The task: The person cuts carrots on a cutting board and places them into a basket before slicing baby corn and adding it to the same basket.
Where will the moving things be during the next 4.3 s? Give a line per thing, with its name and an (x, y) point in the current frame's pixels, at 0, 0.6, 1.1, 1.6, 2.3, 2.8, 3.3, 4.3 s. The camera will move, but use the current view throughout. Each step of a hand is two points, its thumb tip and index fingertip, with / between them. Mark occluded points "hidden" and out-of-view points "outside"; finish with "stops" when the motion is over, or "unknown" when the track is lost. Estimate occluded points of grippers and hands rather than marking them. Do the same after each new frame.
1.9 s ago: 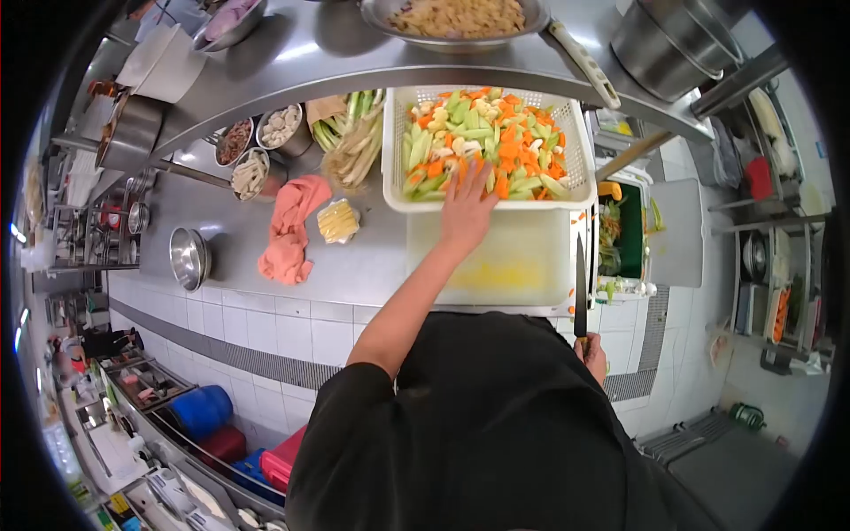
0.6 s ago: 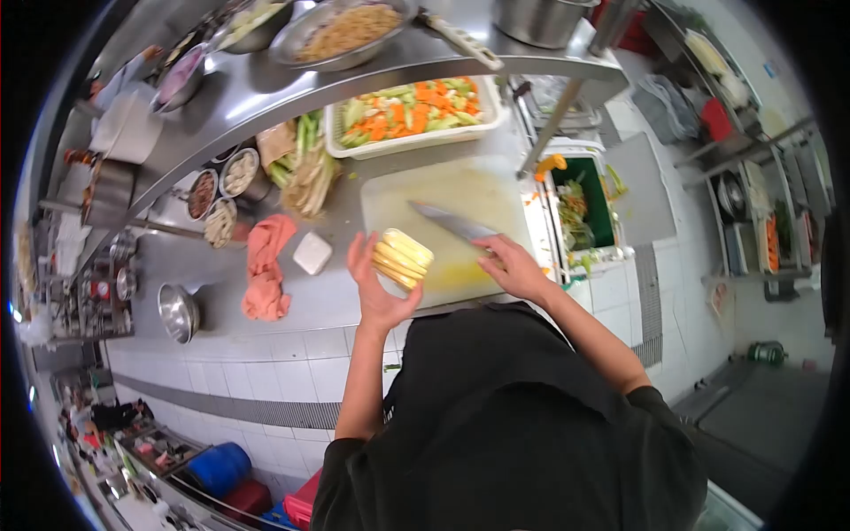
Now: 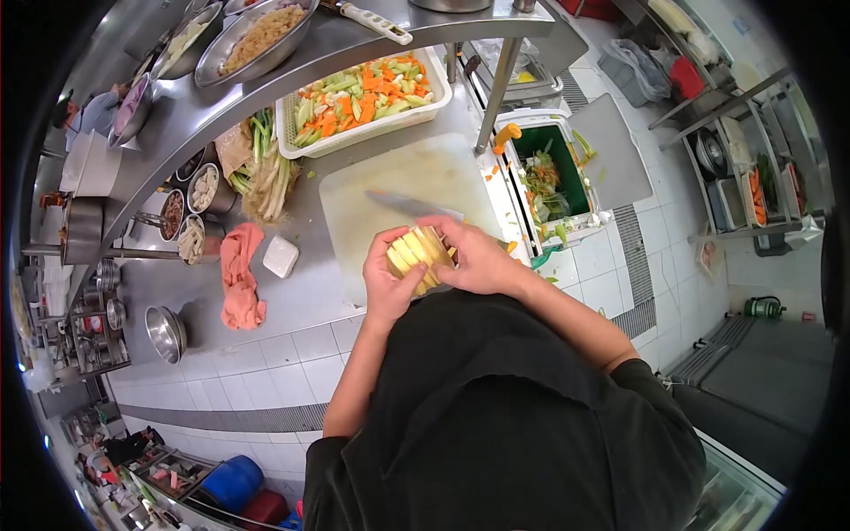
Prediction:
small white foam tray: (421, 258) (424, 285) (419, 274) (422, 266) (429, 261) (415, 256) (395, 262) (439, 222)
bunch of baby corn: (418, 258) (418, 284) (416, 275) (421, 268) (421, 255) hidden hidden hidden
left hand: (424, 264)/(406, 226) (423, 285)/(415, 257) (419, 279)/(407, 246) (438, 278)/(408, 240) (454, 287)/(430, 233) (414, 262)/(403, 218) (368, 253)/(381, 228) (408, 197)/(429, 186)
right hand: (436, 265)/(420, 223) (435, 278)/(424, 253) (428, 240)/(430, 244) (438, 248)/(438, 253) (433, 246)/(437, 266) (438, 258)/(445, 270) (443, 273)/(450, 277) (446, 260)/(439, 220)

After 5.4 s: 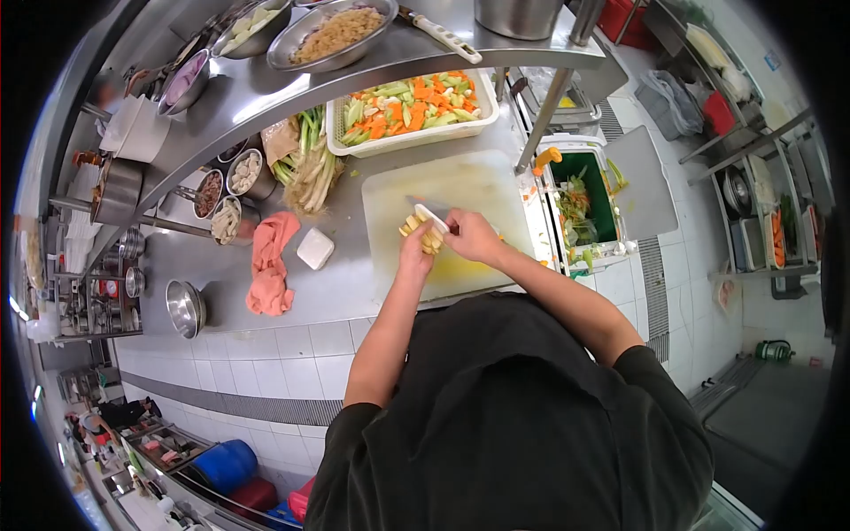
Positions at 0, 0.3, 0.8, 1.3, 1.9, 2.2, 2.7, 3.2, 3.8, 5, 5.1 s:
chef's knife with yellow handle: (438, 214) (438, 214) (438, 214) (438, 214) (438, 214) (468, 225) (460, 240) (473, 245) (481, 246) (488, 222) (482, 222)
small white foam tray: (433, 220) (434, 217) (446, 217) (467, 221) (579, 186) (580, 190) (582, 197) stops
bunch of baby corn: (420, 232) (420, 228) (423, 215) (440, 224) (426, 245) (429, 236) (430, 246) (430, 250) (437, 246) (446, 227) (445, 226)
left hand: (425, 219)/(420, 212) (431, 219)/(420, 209) (441, 218)/(427, 204) (448, 229)/(437, 211) (437, 254)/(438, 229) (430, 253)/(423, 218) (433, 266)/(415, 231) (429, 270)/(416, 243) (443, 252)/(433, 240) (447, 231)/(435, 215) (444, 233)/(434, 216)
right hand: (447, 233)/(449, 227) (446, 227)/(447, 218) (458, 224)/(462, 218) (479, 225)/(484, 221) (575, 201)/(590, 193) (494, 265)/(495, 237) (487, 272)/(490, 257) (502, 275)/(503, 260) (510, 277)/(515, 267) (514, 253)/(516, 246) (515, 255)/(516, 247)

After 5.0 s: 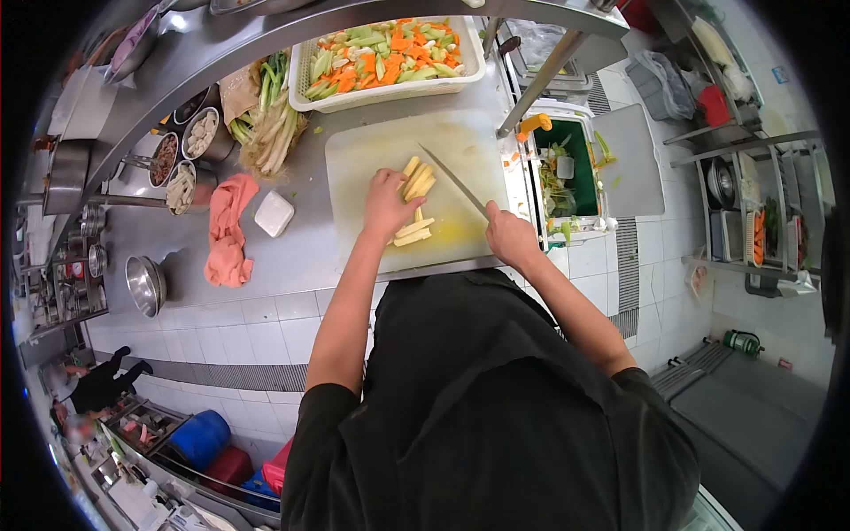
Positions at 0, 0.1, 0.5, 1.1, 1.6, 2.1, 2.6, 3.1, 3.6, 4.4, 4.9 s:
chef's knife with yellow handle: (467, 194) (462, 194) (438, 196) (453, 229) (464, 232) (455, 243) (440, 244) (482, 207) (428, 229) (475, 210) (439, 244)
bunch of baby corn: (417, 192) (417, 191) (418, 190) (413, 200) (410, 203) (410, 207) (409, 198) (431, 166) (406, 177) hidden hidden
left hand: (418, 197)/(405, 179) (415, 199)/(404, 180) (409, 198)/(404, 183) (394, 242)/(390, 227) (408, 244)/(396, 236) (406, 248)/(395, 236) (408, 247)/(393, 232) (447, 189)/(441, 154) (421, 183)/(412, 167) (407, 152)/(398, 131) (417, 210)/(409, 195)
right hand: (492, 225)/(494, 218) (493, 227)/(494, 219) (470, 225)/(467, 215) (489, 259)/(493, 251) (502, 260)/(505, 252) (501, 263)/(500, 256) (483, 263)/(484, 254) (491, 239)/(501, 244) (433, 247)/(445, 247) (491, 245)/(501, 251) (453, 265)/(464, 261)

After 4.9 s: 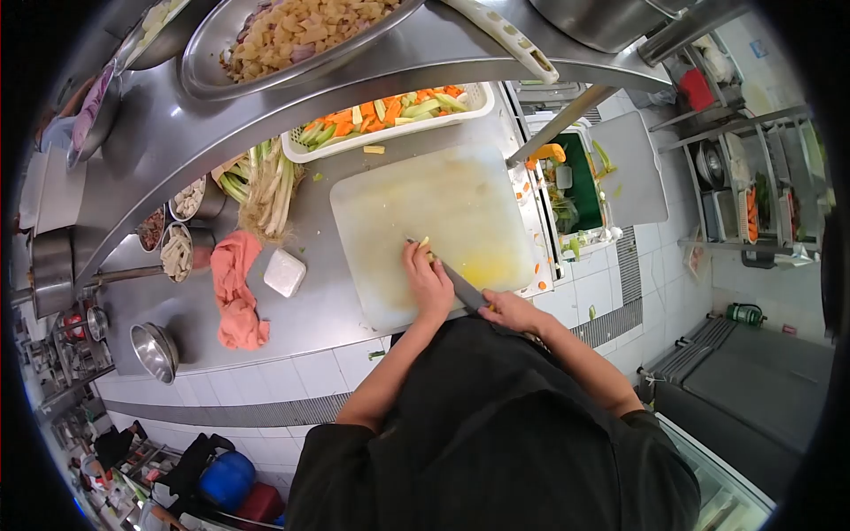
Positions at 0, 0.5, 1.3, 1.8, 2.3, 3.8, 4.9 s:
chef's knife with yellow handle: (465, 291) (457, 174) (509, 261) (508, 263) (508, 264) (479, 241) (500, 261)
small white foam tray: (284, 272) (284, 272) (284, 272) (284, 272) (284, 272) (281, 263) (480, 354)
bunch of baby corn: hidden hidden hidden hidden hidden (283, 266) (483, 360)
left hand: (439, 259)/(429, 246) (392, 83)/(384, 73) (394, 157)/(395, 146) (446, 144)/(459, 137) (444, 135)/(444, 136) (287, 265)/(272, 257) (474, 345)/(475, 323)
right hand: (480, 309)/(489, 302) (466, 209)/(481, 214) (524, 300)/(531, 300) (525, 299)/(530, 298) (525, 299)/(530, 297) (518, 290)/(516, 273) (505, 348)/(492, 333)

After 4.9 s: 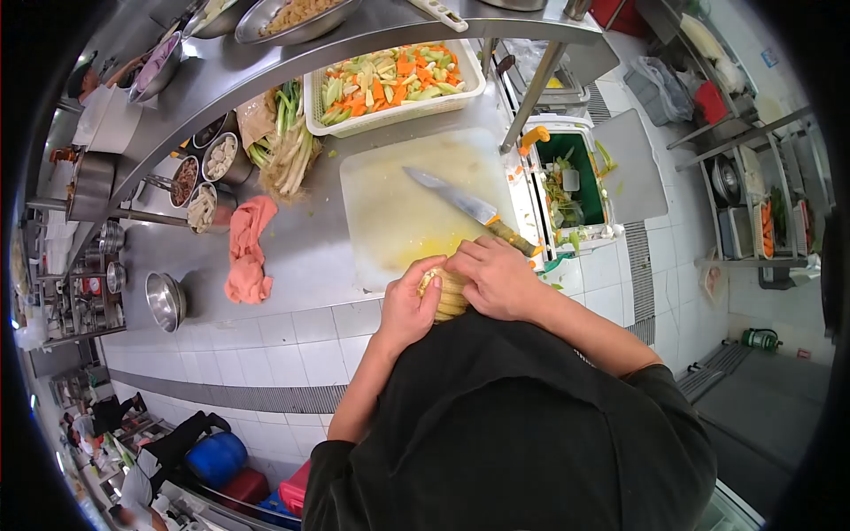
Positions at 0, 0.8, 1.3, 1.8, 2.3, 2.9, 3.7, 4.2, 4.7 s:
small white foam tray: (445, 292) (411, 279) (429, 268) (425, 271) (420, 266) (419, 273) (431, 272) (408, 276) (425, 287)
bunch of baby corn: (445, 293) (412, 279) (428, 272) hidden hidden hidden (426, 271) (417, 280) (408, 289)
left hand: (437, 278)/(439, 256) (392, 266)/(395, 247) (416, 258)/(413, 237) (436, 293)/(421, 245) (431, 292)/(421, 228) (437, 298)/(427, 240) (439, 301)/(440, 252) (411, 311)/(420, 241) (418, 271)/(440, 249)
right hand: (467, 283)/(454, 266) (469, 264)/(480, 265) (442, 274)/(448, 275) (456, 275)/(455, 270) (438, 274)/(440, 262) (432, 272)/(440, 270) (442, 261)/(448, 256) (458, 249)/(453, 251) (438, 288)/(426, 264)

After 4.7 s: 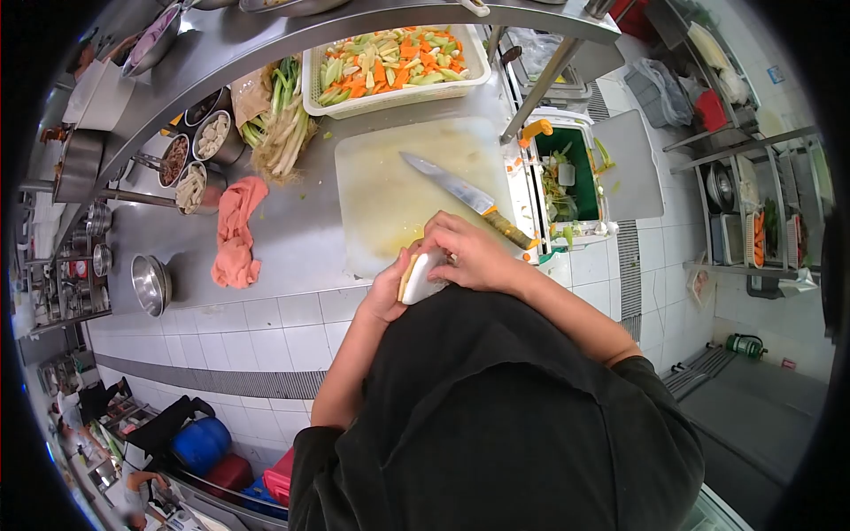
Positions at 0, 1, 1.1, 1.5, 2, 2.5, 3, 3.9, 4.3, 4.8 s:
small white foam tray: (422, 276) (419, 279) (419, 280) (433, 276) (435, 259) (428, 205) (415, 212) (430, 195) (488, 179) (557, 160)
bunch of baby corn: (405, 277) (408, 262) (410, 264) (427, 263) (421, 244) (412, 209) (402, 201) (402, 200) (409, 200) (400, 209)
left hand: (416, 260)/(438, 238) (423, 280)/(432, 242) (422, 275)/(428, 246) (442, 282)/(441, 232) (439, 259)/(432, 226) (425, 217)/(412, 194) (414, 202)/(397, 181) (404, 200)/(404, 183) (399, 202)/(403, 185) (364, 222)/(376, 206)
right hand: (435, 278)/(425, 253) (441, 249)/(440, 244) (439, 252)/(435, 246) (450, 228)/(451, 226) (439, 255)/(433, 222) (431, 217)/(430, 193) (420, 206)/(420, 184) (447, 196)/(447, 177) (507, 182)/(512, 160) (503, 219)/(509, 192)

